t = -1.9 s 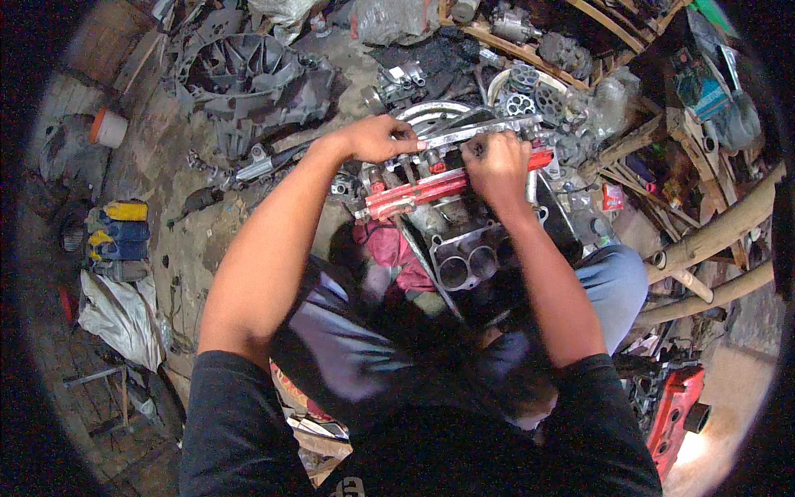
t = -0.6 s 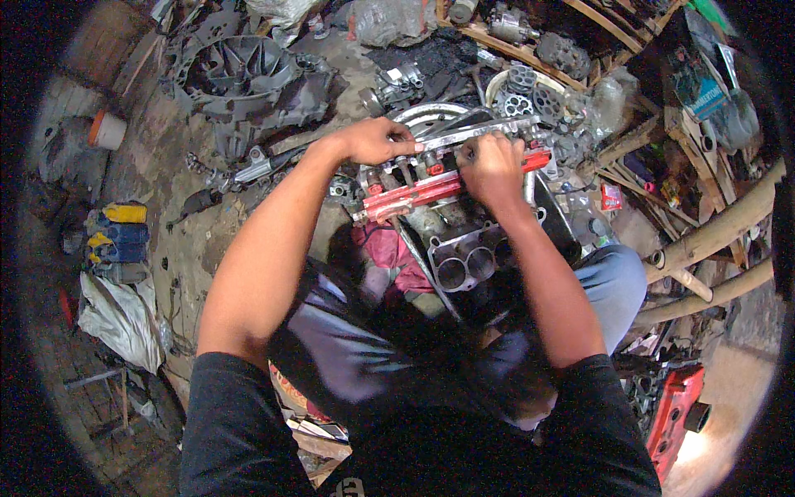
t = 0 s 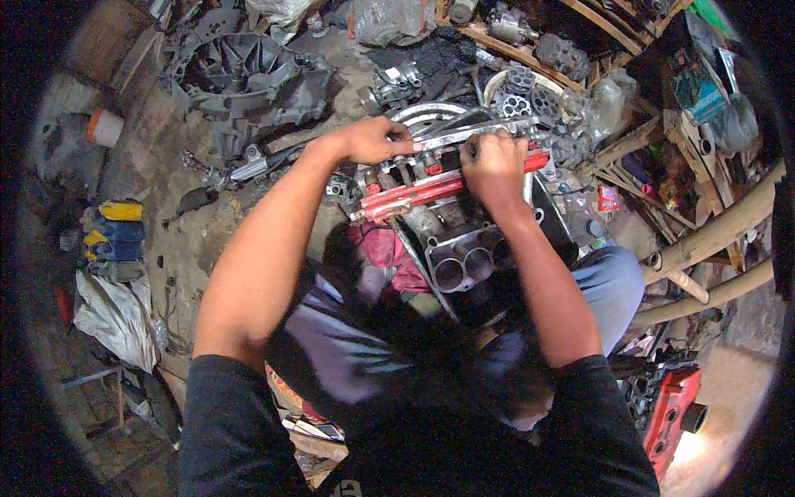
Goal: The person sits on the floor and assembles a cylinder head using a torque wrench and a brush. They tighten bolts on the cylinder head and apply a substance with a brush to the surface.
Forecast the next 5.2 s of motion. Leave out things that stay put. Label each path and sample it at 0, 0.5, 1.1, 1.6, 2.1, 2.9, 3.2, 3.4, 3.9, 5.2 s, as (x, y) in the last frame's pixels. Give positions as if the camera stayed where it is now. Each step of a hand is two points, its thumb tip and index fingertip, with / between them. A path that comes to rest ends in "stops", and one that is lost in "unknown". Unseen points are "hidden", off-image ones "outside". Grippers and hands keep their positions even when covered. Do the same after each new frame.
right hand: (466, 149)/(472, 147) (476, 146)/(485, 142) (477, 151)/(486, 146) (479, 149)/(484, 141) (500, 160)/(489, 141) (495, 150)/(491, 140) (494, 153)/(492, 141) (491, 155)/(490, 141) (487, 152)/(491, 144) (484, 147)/(489, 144)

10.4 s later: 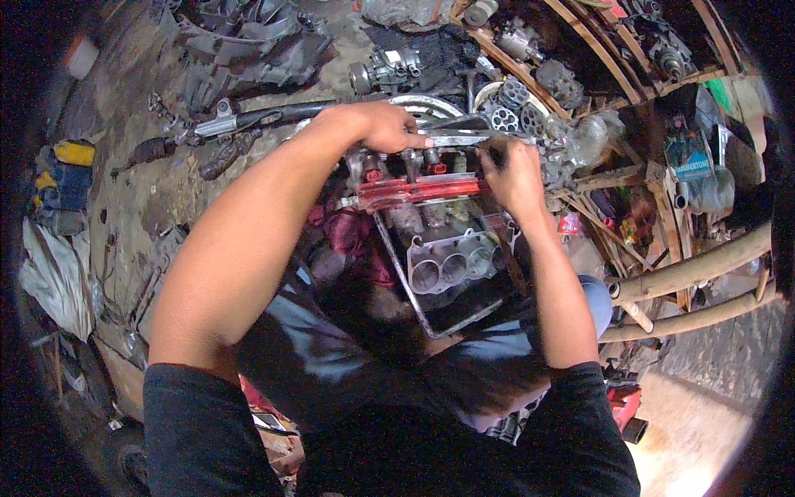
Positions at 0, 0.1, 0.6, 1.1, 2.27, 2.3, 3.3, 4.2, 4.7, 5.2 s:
right hand: (485, 153)/(488, 146) (482, 153)/(487, 149) (466, 159)/(473, 157) (463, 153)/(470, 155) (461, 154)/(467, 153) (461, 155)/(467, 153) (465, 150)/(471, 151) (468, 149)/(477, 148) (465, 150)/(474, 151) (476, 149)/(480, 150)

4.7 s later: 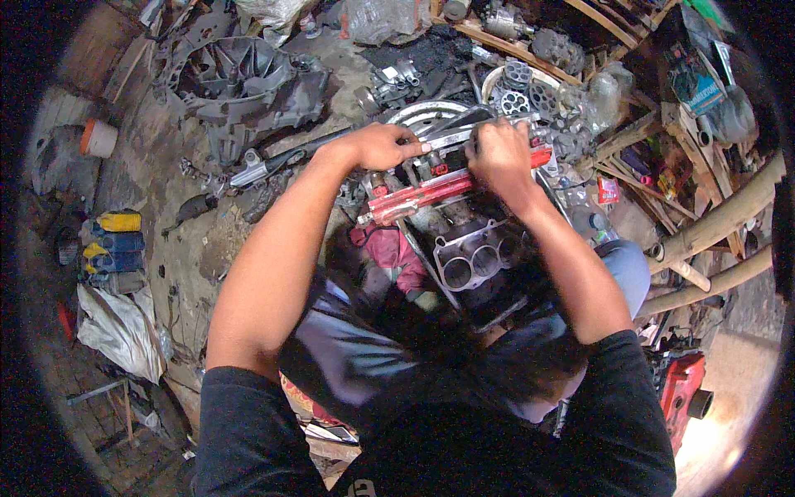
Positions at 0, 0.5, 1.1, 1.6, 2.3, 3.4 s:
left hand: (428, 150)/(412, 145) (428, 150)/(412, 143) (422, 164)/(407, 141) (414, 160)/(404, 143) (415, 159)/(405, 143) (401, 108)/(408, 139)
right hand: (469, 145)/(479, 143) (479, 141)/(484, 141) (465, 149)/(468, 145) (458, 150)/(462, 144) stops

